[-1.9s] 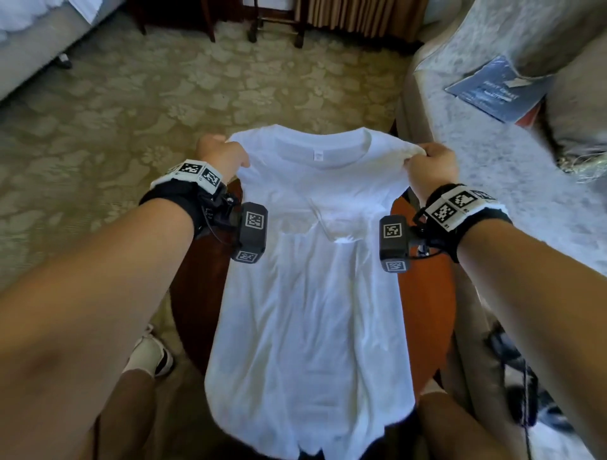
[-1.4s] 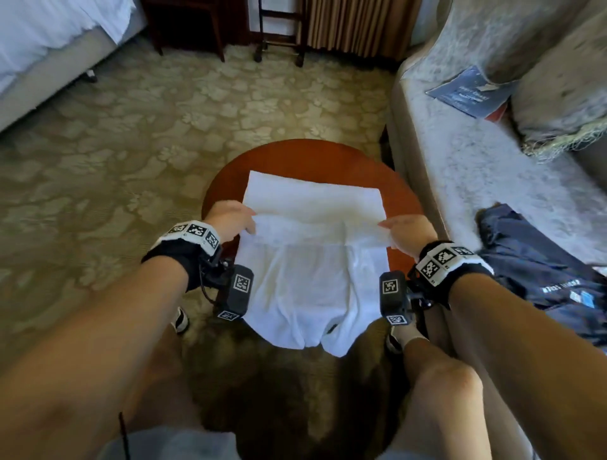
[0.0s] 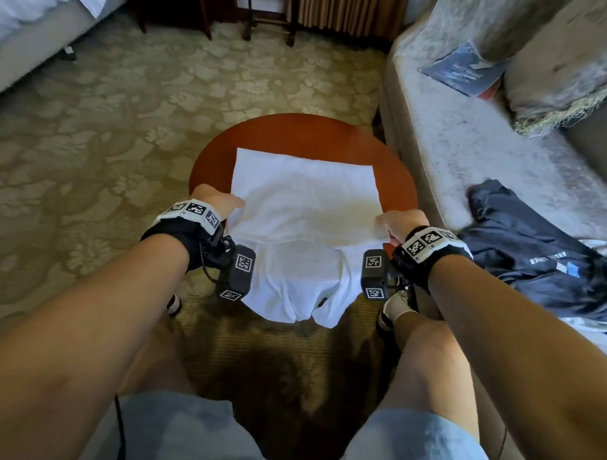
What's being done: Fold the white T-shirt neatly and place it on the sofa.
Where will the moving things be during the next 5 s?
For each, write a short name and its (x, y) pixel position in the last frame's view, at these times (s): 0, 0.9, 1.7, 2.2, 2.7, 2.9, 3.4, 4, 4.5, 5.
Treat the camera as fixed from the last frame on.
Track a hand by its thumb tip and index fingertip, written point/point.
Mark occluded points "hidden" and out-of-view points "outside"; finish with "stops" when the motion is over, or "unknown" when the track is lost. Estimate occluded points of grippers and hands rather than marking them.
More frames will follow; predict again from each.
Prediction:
white T-shirt: (305, 228) (307, 210) (306, 199) (314, 186) (317, 186) (321, 182) (323, 215) (310, 212) (309, 207) (309, 201)
left hand: (243, 204)/(230, 208) (254, 141)/(238, 157) unknown
right hand: (379, 223)/(383, 228) (354, 154)/(379, 171) (380, 260)/(380, 267) (415, 207)/(409, 211) (396, 199)/(403, 209) (415, 198)/(411, 201) (407, 186)/(406, 194) (369, 179)/(366, 181) (367, 168)/(365, 174) (333, 174)/(341, 161)

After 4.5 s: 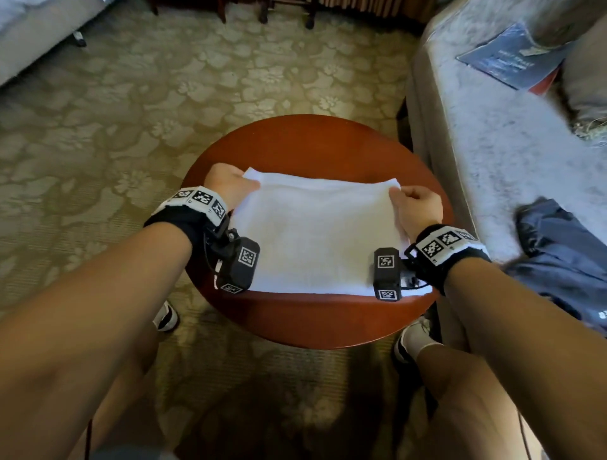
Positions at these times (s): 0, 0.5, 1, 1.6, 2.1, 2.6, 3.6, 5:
white T-shirt: (320, 237) (320, 235) (323, 225) (317, 218) (317, 220) (319, 219) (325, 239) (350, 251)
left hand: (254, 187)/(245, 186) (285, 190)/(262, 159) (304, 236)/(301, 192) (276, 202)/(254, 216) (294, 194)/(275, 193) (275, 197)/(281, 188) (274, 189)/(270, 213) (296, 227)/(294, 227)
right hand: (394, 190)/(391, 197) (351, 203)/(362, 183) (340, 210)/(355, 205) (348, 219)/(361, 225) (350, 205)/(352, 204) (364, 212)/(356, 198) (383, 201)/(385, 225) (404, 240)/(412, 249)

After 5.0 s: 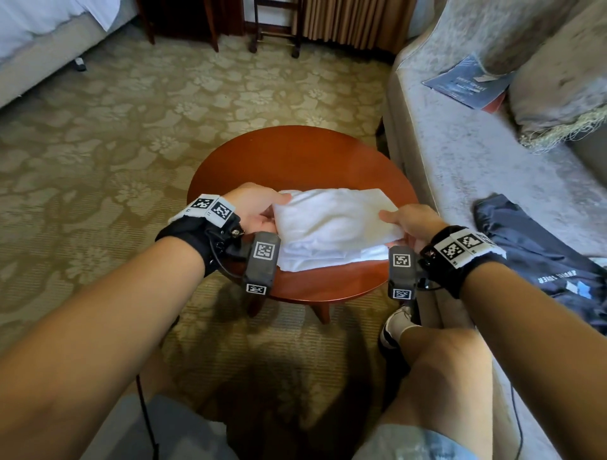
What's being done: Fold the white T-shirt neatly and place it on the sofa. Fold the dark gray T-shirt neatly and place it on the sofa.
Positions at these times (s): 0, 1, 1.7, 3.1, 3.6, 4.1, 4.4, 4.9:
white T-shirt: (334, 226) (321, 232) (386, 232) outside outside outside outside hidden
dark gray printed T-shirt: (545, 264) (545, 264) (545, 264) (545, 264) (545, 264) (545, 264) (545, 264) (541, 275)
left hand: (290, 204)/(288, 207) (266, 192)/(266, 205) (379, 233)/(350, 228) outside outside outside (558, 304)/(565, 304) (534, 311)/(523, 301)
right hand: (376, 216)/(383, 224) (370, 194)/(375, 220) (442, 240)/(435, 246) outside outside outside outside (576, 322)/(581, 326)

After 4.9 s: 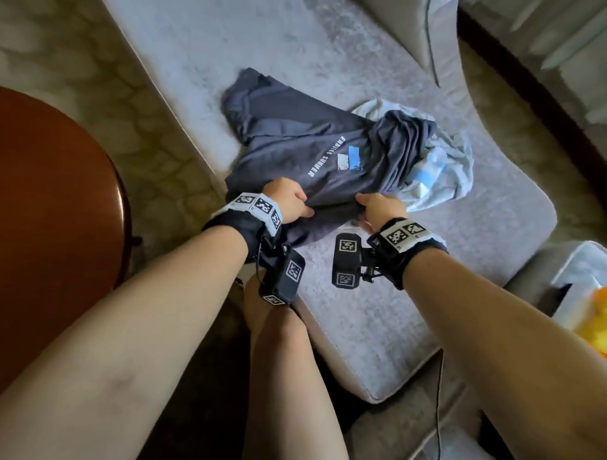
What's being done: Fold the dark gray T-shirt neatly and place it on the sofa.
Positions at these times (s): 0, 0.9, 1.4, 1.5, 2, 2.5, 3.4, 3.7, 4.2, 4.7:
dark gray printed T-shirt: (318, 159) outside outside hidden outside outside hidden outside outside outside

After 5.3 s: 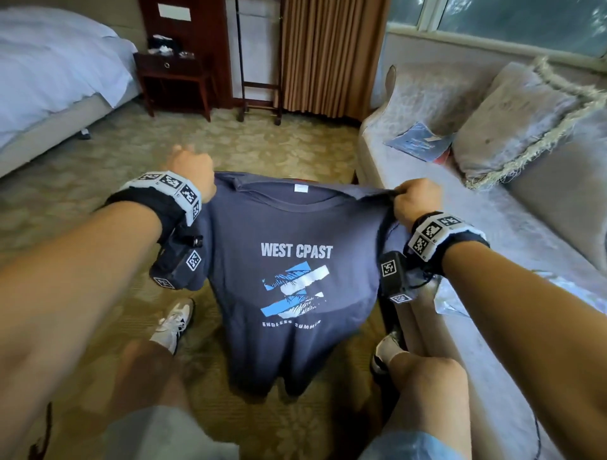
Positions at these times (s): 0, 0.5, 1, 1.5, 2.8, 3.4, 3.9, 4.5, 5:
dark gray printed T-shirt: (296, 280) (299, 255) (291, 263) (293, 259) (292, 245) (297, 254) (299, 256) (299, 248) (302, 249)
left hand: (209, 182)/(201, 180) (237, 169)/(233, 176) (254, 193)/(240, 175) (213, 195)/(209, 201) (251, 160)/(245, 152) (258, 205)/(258, 201) (266, 183)/(260, 186) (248, 199)/(248, 200) (251, 273)/(230, 246)
right hand: (399, 201)/(395, 198) (376, 183)/(377, 188) (333, 196)/(354, 187) (323, 185)/(336, 176) (273, 201)/(279, 186) (296, 210)/(315, 205) (314, 199)/(315, 190) (316, 211)/(323, 211) (308, 268)/(310, 261)

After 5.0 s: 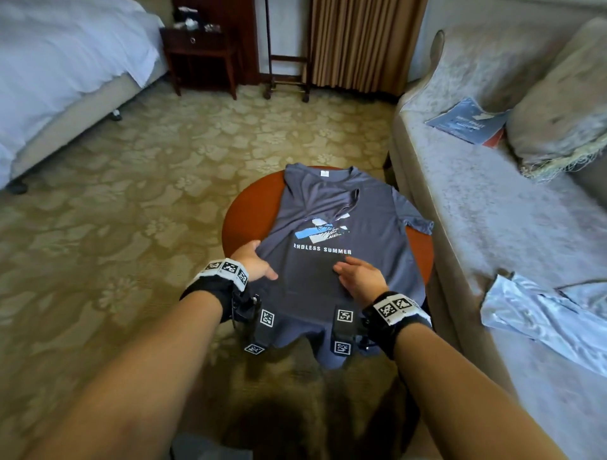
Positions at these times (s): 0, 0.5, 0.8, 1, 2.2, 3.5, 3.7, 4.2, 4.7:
dark gray printed T-shirt: (332, 248) (330, 254) (329, 253) (329, 251) (343, 250) (340, 256) (340, 256) (340, 269) (347, 252)
left hand: (277, 276)/(255, 243) (265, 263)/(251, 239) (259, 265)/(241, 279) (256, 286)/(244, 284) (293, 328)/(297, 310) (284, 240)/(268, 243) (313, 219)/(307, 230) (349, 207)/(344, 194) (360, 181)/(351, 177)
right hand: (339, 272)/(341, 263) (350, 268)/(345, 263) (352, 268)/(346, 264) (349, 266)/(344, 262) (297, 260)/(294, 265) (376, 260)/(372, 261) (392, 247)/(386, 246) (410, 219)/(407, 235) (413, 176)/(407, 178)

